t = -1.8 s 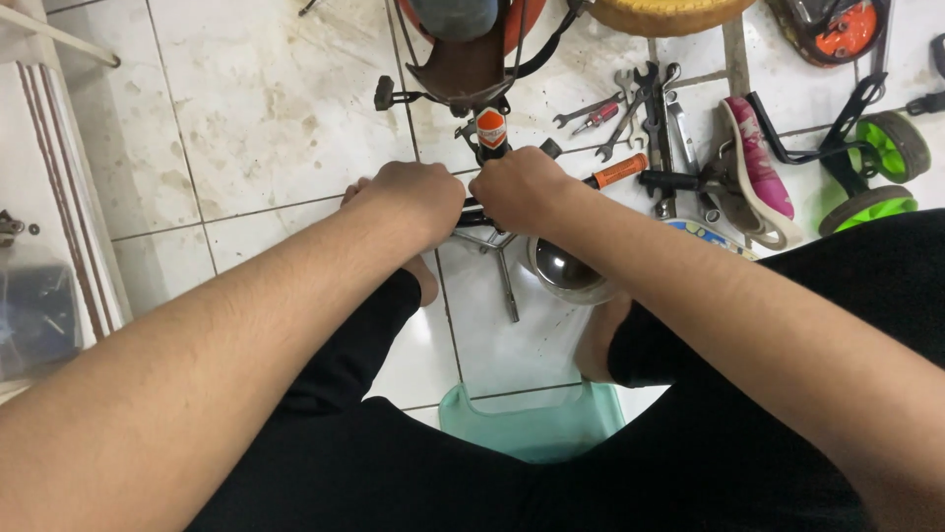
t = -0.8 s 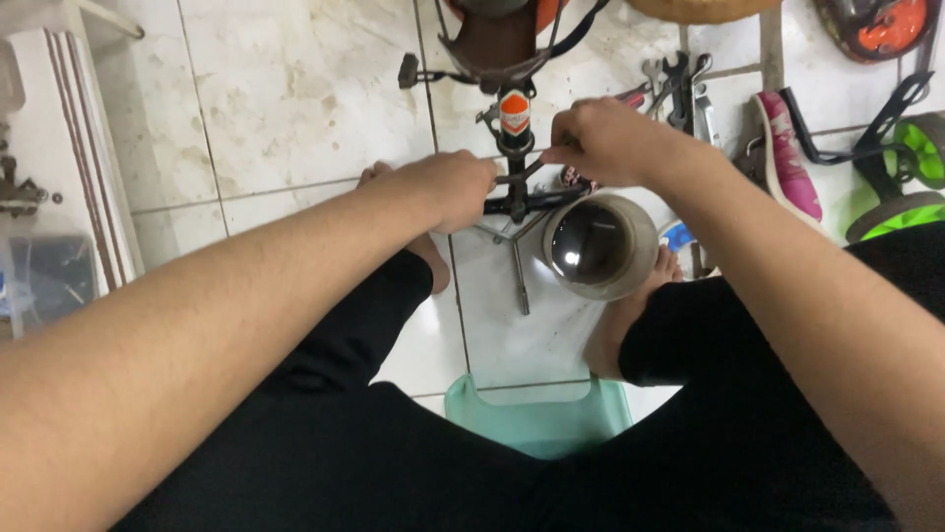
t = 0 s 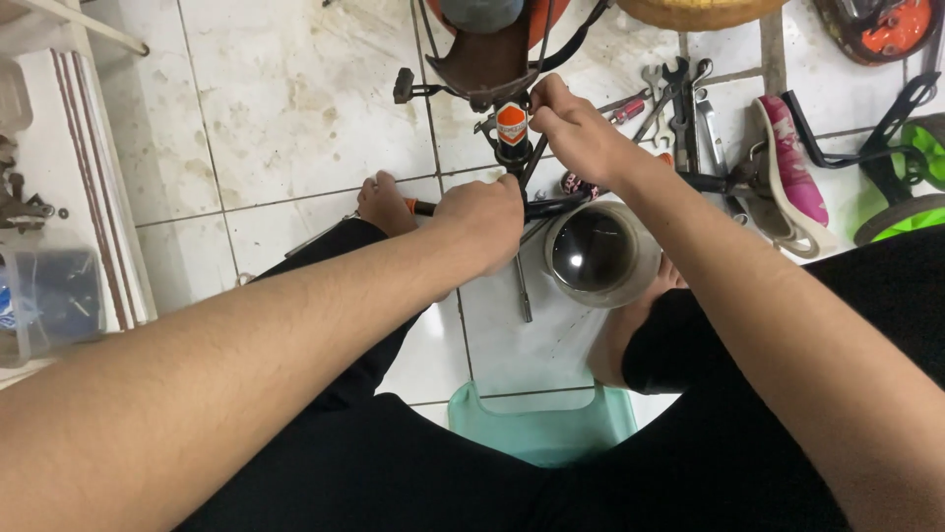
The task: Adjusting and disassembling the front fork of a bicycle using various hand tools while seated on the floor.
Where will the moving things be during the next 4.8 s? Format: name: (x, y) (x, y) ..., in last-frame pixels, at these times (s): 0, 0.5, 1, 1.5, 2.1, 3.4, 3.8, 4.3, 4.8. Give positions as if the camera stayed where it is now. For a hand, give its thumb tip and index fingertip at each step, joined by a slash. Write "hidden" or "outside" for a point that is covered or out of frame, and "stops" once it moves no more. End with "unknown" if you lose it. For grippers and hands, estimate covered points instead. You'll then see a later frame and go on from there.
dark Y-shaped socket wrench: (518, 186) (532, 186) (521, 173) (519, 168) (531, 164) (524, 202) (511, 174) (519, 173) (519, 172)
left hand: (485, 237)/(497, 205) (507, 231)/(515, 196) (499, 198)/(506, 185) (524, 168)/(501, 183) (544, 172)/(524, 184) (545, 213)/(506, 220) (526, 179)/(503, 182) (534, 174)/(505, 187) (533, 171)/(501, 190)
right hand: (539, 119)/(544, 116) (603, 122)/(588, 133) (530, 225)/(522, 238) (523, 228)/(526, 242) stops

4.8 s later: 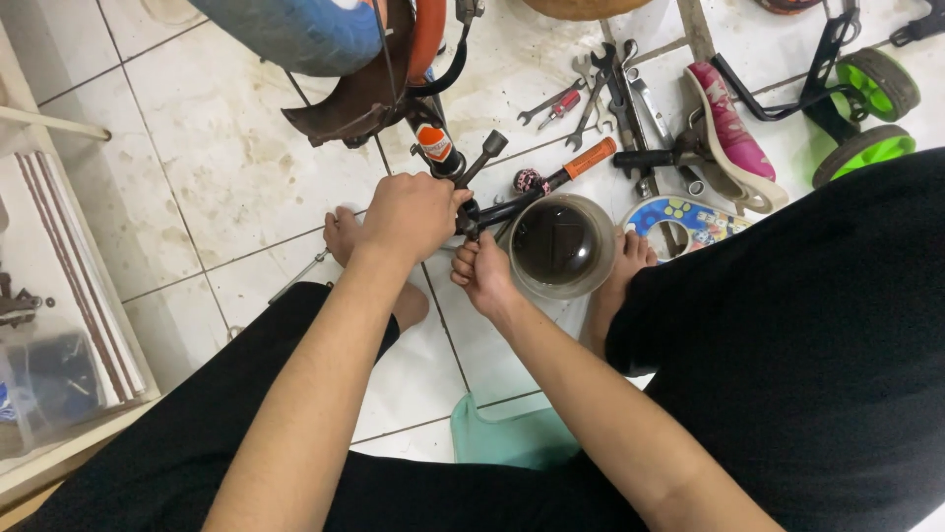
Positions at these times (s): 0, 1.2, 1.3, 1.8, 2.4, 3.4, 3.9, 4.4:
left hand: (462, 189)/(438, 212) (455, 177)/(453, 208) (457, 181)/(455, 211) (454, 169)/(434, 206) (452, 201)/(435, 216) (466, 196)/(442, 215) stops
right hand: (473, 238)/(479, 251) (470, 235)/(475, 250) (465, 234)/(473, 252) (469, 234)/(481, 250) (472, 236)/(482, 253) (486, 223)/(457, 231) (517, 211)/(459, 206) (516, 207)/(462, 209)

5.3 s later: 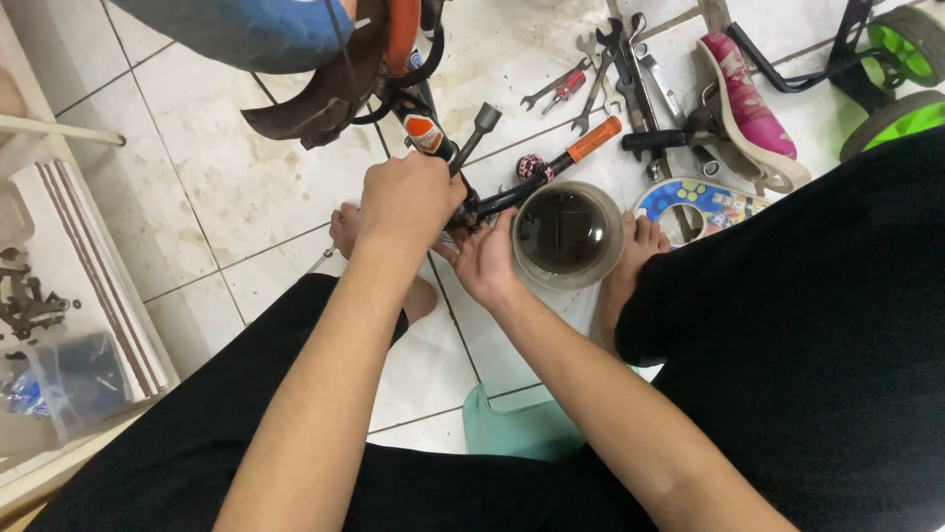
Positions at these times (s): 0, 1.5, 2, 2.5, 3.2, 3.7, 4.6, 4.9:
left hand: (450, 175)/(430, 200) (461, 174)/(440, 196) (462, 163)/(447, 178) (441, 172)/(425, 190) (458, 178)/(440, 194) (470, 185)/(456, 199) (442, 185)/(427, 203) (443, 185)/(428, 205)
right hand: (524, 195)/(464, 197) (509, 184)/(453, 190) (512, 192)/(453, 196) (521, 189)/(455, 190) (521, 192)/(453, 192) (510, 193)/(452, 199) (500, 192)/(437, 201) (502, 198)/(438, 203)

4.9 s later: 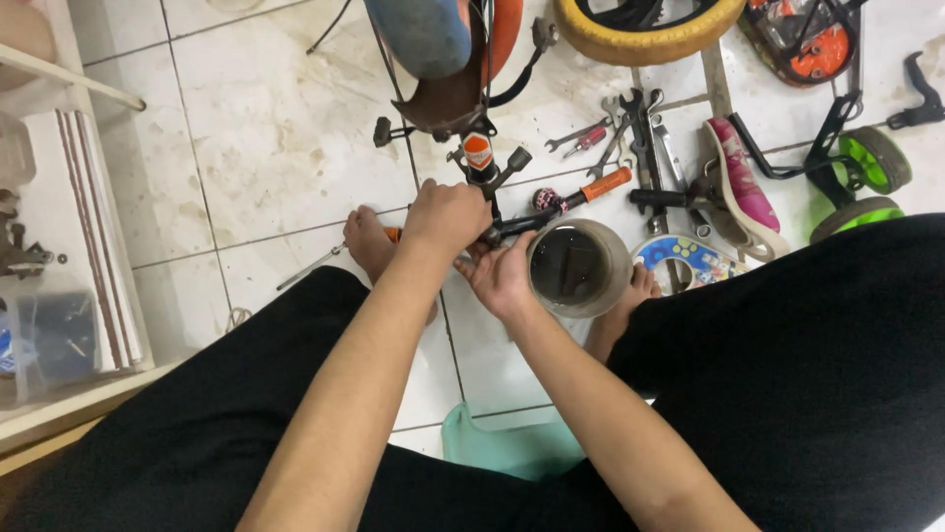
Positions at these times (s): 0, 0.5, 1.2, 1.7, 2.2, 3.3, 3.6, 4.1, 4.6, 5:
dark Y-shaped socket wrench: (477, 199) (490, 196) (493, 198) (486, 202) (455, 213) (470, 205) (483, 190) (481, 190) (492, 194) (501, 198)
left hand: (488, 202)/(467, 217) (505, 204)/(487, 200) (510, 192)/(490, 211) (500, 211)/(488, 210) (472, 225)/(470, 224) (475, 225)/(483, 207) (493, 216)/(493, 195) (501, 208)/(492, 193) (509, 206)/(481, 210) (508, 204)/(493, 215)

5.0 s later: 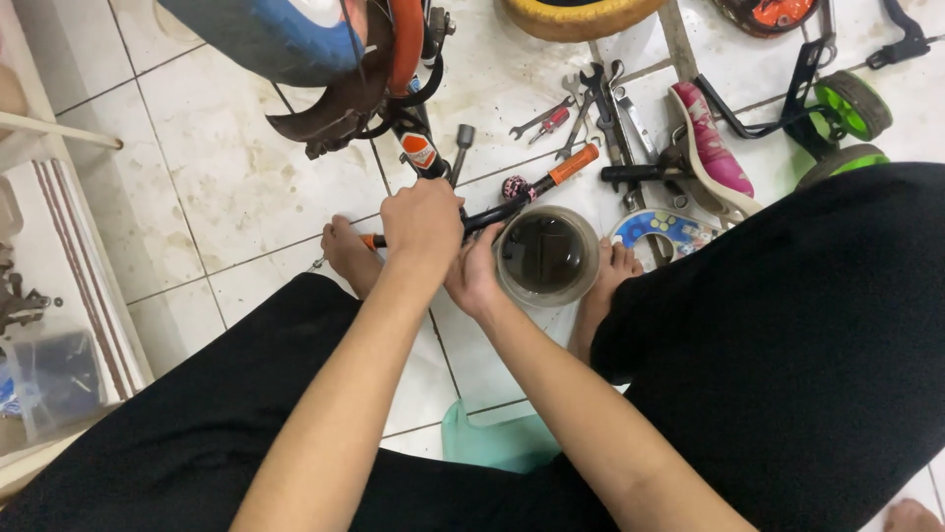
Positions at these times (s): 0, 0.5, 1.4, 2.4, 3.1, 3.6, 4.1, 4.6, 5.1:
dark Y-shaped socket wrench: (447, 192) (441, 198) (434, 190) (435, 193) (430, 199) (436, 194) (435, 193) (430, 199) (431, 205)
left hand: (455, 197)/(443, 210) (444, 204)/(442, 199) (447, 209)/(445, 200) (455, 209)/(470, 193) (440, 203)/(459, 175) (435, 212)/(450, 140) (423, 206)/(424, 205) (431, 205)/(433, 201) (439, 213)/(440, 209)

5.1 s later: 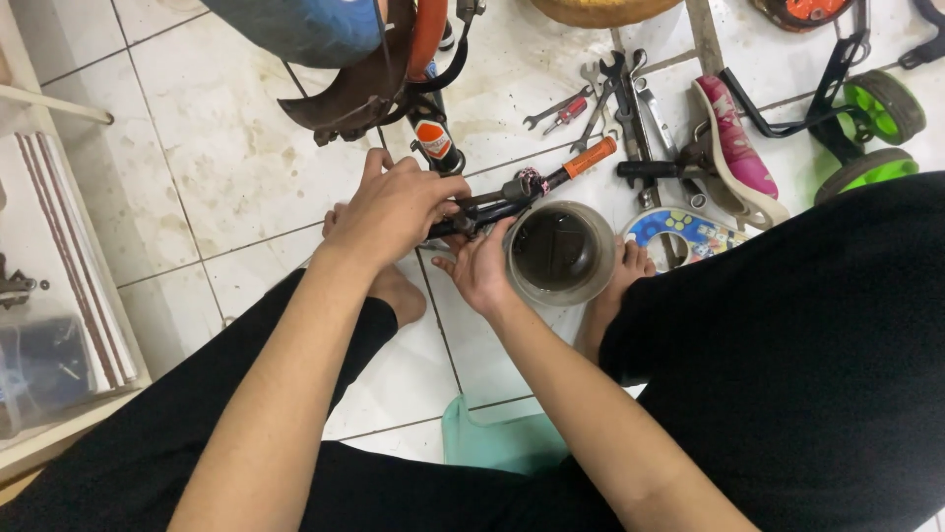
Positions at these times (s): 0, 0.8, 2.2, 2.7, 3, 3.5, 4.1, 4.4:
dark Y-shaped socket wrench: (447, 202) (430, 198) (446, 193) (446, 198) (438, 192) (441, 192) (424, 189) (434, 187)
left hand: (456, 211)/(457, 207) (442, 204)/(437, 202) (460, 196)/(453, 194) (458, 207)/(454, 200) (452, 198)/(449, 193) (459, 200)/(448, 193) (443, 196)/(436, 185) (451, 196)/(447, 185)
right hand: (518, 212)/(447, 210) (503, 207)/(442, 210) (507, 208)/(447, 211) (508, 209)/(446, 212) (509, 209)/(449, 211) (505, 215)/(444, 213) (499, 218)/(433, 214) (500, 218)/(427, 212)

